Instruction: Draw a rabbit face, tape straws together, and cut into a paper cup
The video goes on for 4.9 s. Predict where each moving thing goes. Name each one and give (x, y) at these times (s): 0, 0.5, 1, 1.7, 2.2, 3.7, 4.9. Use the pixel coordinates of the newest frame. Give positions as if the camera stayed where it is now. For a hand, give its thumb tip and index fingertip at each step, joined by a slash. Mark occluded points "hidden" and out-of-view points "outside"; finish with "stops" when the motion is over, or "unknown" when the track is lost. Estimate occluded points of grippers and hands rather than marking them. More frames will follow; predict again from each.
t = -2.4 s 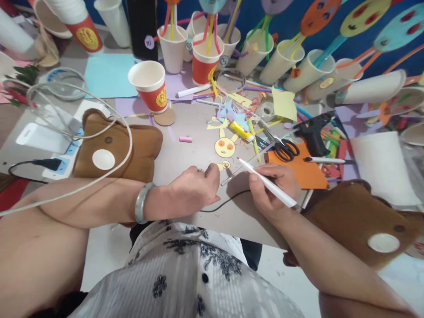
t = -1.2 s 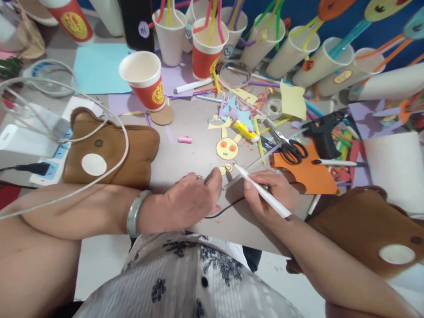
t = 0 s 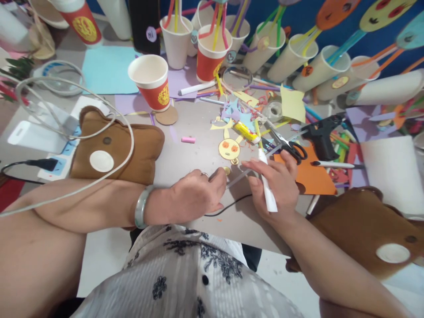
white marker pen: (267, 181) (263, 195) (257, 194) (256, 193) (258, 193) (253, 191) (254, 192)
right hand: (249, 174)/(244, 161) (242, 186)/(249, 182) (238, 185)/(240, 186) (237, 183)/(241, 184) (240, 184)/(243, 185) (236, 183)/(238, 184) (237, 182)/(239, 184)

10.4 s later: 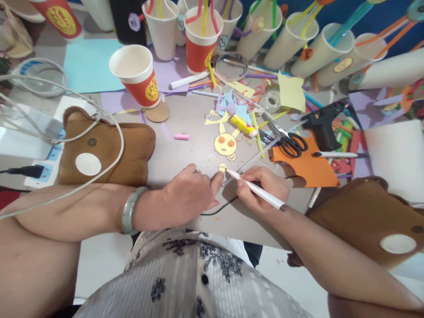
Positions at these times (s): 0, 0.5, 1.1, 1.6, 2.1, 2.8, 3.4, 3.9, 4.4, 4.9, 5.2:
left hand: (214, 201)/(219, 172) (214, 197)/(216, 173) (211, 196)/(217, 171) (211, 198)/(214, 175) (205, 202)/(215, 175) (205, 205)/(198, 184) (204, 201)/(189, 188) stops

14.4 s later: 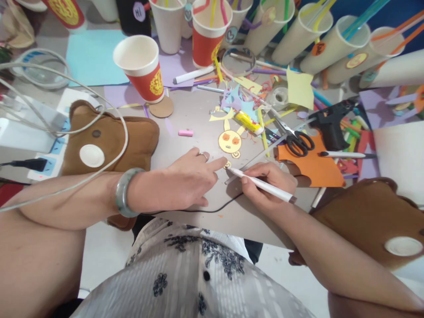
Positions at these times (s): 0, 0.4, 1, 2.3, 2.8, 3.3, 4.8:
white marker pen: (262, 184) (263, 185) (268, 185) (267, 194) (285, 192) (299, 166) (267, 168)
left hand: (208, 200)/(197, 185) (208, 200)/(197, 183) (207, 201)/(198, 181) (207, 201)/(196, 184) (206, 196)/(206, 178) (216, 179)/(216, 165) (218, 183)/(218, 158)
right hand: (241, 176)/(246, 179) (242, 177)/(248, 180) (246, 174)/(253, 177) (242, 185)/(251, 188) (259, 180)/(267, 181) (278, 161)/(280, 152) (249, 165)/(242, 164)

